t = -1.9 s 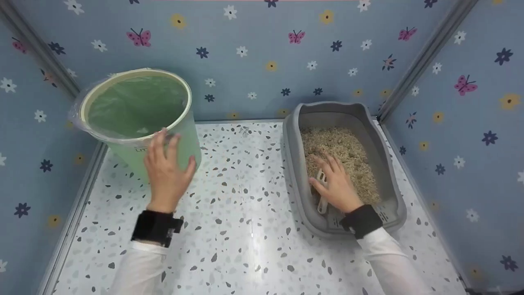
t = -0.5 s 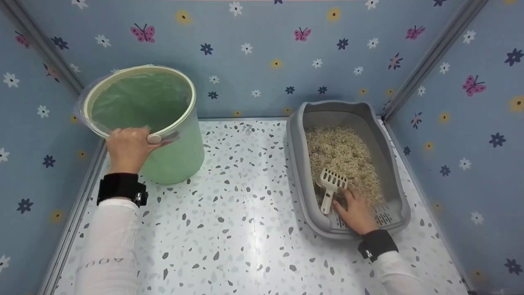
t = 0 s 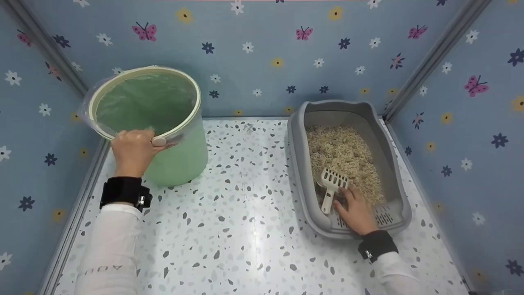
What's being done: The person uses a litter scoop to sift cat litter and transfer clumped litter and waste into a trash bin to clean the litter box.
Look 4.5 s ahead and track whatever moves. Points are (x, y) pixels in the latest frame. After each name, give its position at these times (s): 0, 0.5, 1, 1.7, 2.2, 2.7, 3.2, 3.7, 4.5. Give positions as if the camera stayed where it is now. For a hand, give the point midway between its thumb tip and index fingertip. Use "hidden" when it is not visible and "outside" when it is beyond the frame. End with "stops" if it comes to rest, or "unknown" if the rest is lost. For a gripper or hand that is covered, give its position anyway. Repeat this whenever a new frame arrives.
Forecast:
green trash bin with liner: (151, 123) (158, 127) (168, 134) (182, 145) (193, 154) (201, 163) stops
left hand: (155, 144) (165, 150) (172, 159) (186, 175) (197, 187) (208, 197) (211, 200) (213, 200) (216, 197)
right hand: (331, 191) (331, 191) (331, 191) (331, 191) (332, 192) (332, 194) (328, 187) (318, 181) (319, 187)

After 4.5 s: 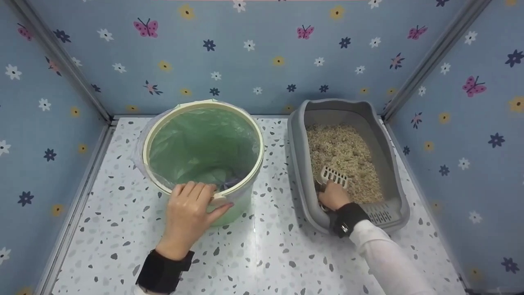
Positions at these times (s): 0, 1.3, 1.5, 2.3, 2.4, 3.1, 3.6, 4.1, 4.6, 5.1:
white slotted litter scoop: (332, 179) (350, 165) (347, 161) (330, 175) (328, 176) (312, 199) (304, 211) (302, 215) (301, 214) (296, 205)
left hand: (218, 193) (258, 216) (259, 213) (266, 200) (269, 198) (268, 185) (272, 190) (272, 197) (269, 199) (266, 197)
right hand: (318, 185) (339, 177) (343, 179) (338, 194) (338, 194) (332, 210) (324, 217) (319, 215) (326, 201) (314, 204)

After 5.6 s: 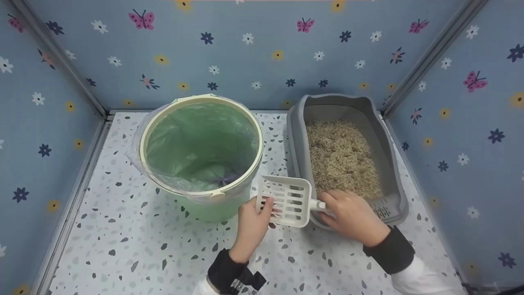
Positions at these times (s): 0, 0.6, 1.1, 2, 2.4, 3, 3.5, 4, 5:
white slotted litter scoop: (298, 203) (300, 204) (324, 178) (370, 172) (375, 171) (375, 180) (368, 182) (363, 183) (333, 185)
left hand: (268, 196) (269, 197) (261, 202) (177, 145) (162, 138) (138, 144) (137, 147) stops
right hand: (313, 201) (318, 202) (345, 182) (395, 173) (397, 170) (394, 174) (389, 175) (382, 178) (350, 179)

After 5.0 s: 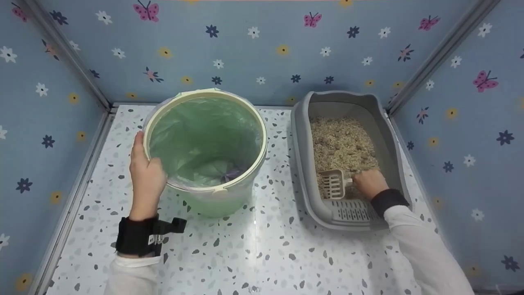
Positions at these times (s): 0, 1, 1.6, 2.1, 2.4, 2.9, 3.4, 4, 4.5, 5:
white slotted litter scoop: (336, 184) (343, 171) (349, 158) (353, 149) (351, 151) (354, 155) (351, 159) (352, 163) (352, 163) (354, 155)
right hand: (353, 177) (360, 177) (363, 176) (359, 171) (360, 172) (369, 167) (367, 168) (366, 178) (366, 179) (371, 168)

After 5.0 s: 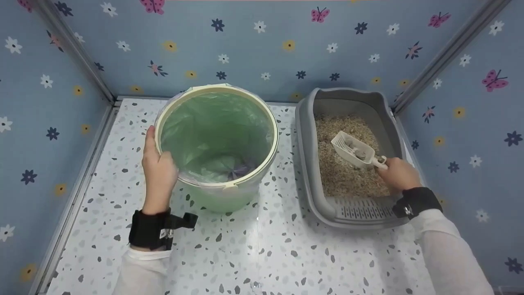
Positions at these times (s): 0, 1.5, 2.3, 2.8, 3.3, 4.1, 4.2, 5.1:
white slotted litter scoop: (359, 153) (253, 124) (269, 111) (334, 95) (364, 123) (375, 177) (374, 185) (366, 190)
right hand: (376, 167) (285, 106) (315, 100) (363, 107) (384, 141) (385, 188) (388, 193) (380, 191)

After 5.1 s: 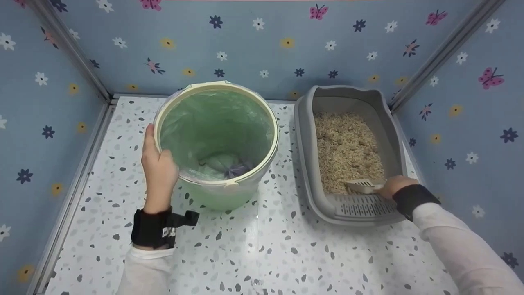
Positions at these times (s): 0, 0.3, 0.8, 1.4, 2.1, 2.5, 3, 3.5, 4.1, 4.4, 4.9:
white slotted litter scoop: (365, 187) (363, 184) (358, 178) (357, 168) (356, 162) (358, 160) (363, 148) (362, 139) (363, 137) stops
right hand: (379, 188) (377, 185) (369, 182) (363, 174) (359, 171) (359, 166) (360, 163) (360, 158) (363, 157) (366, 156) (367, 155)

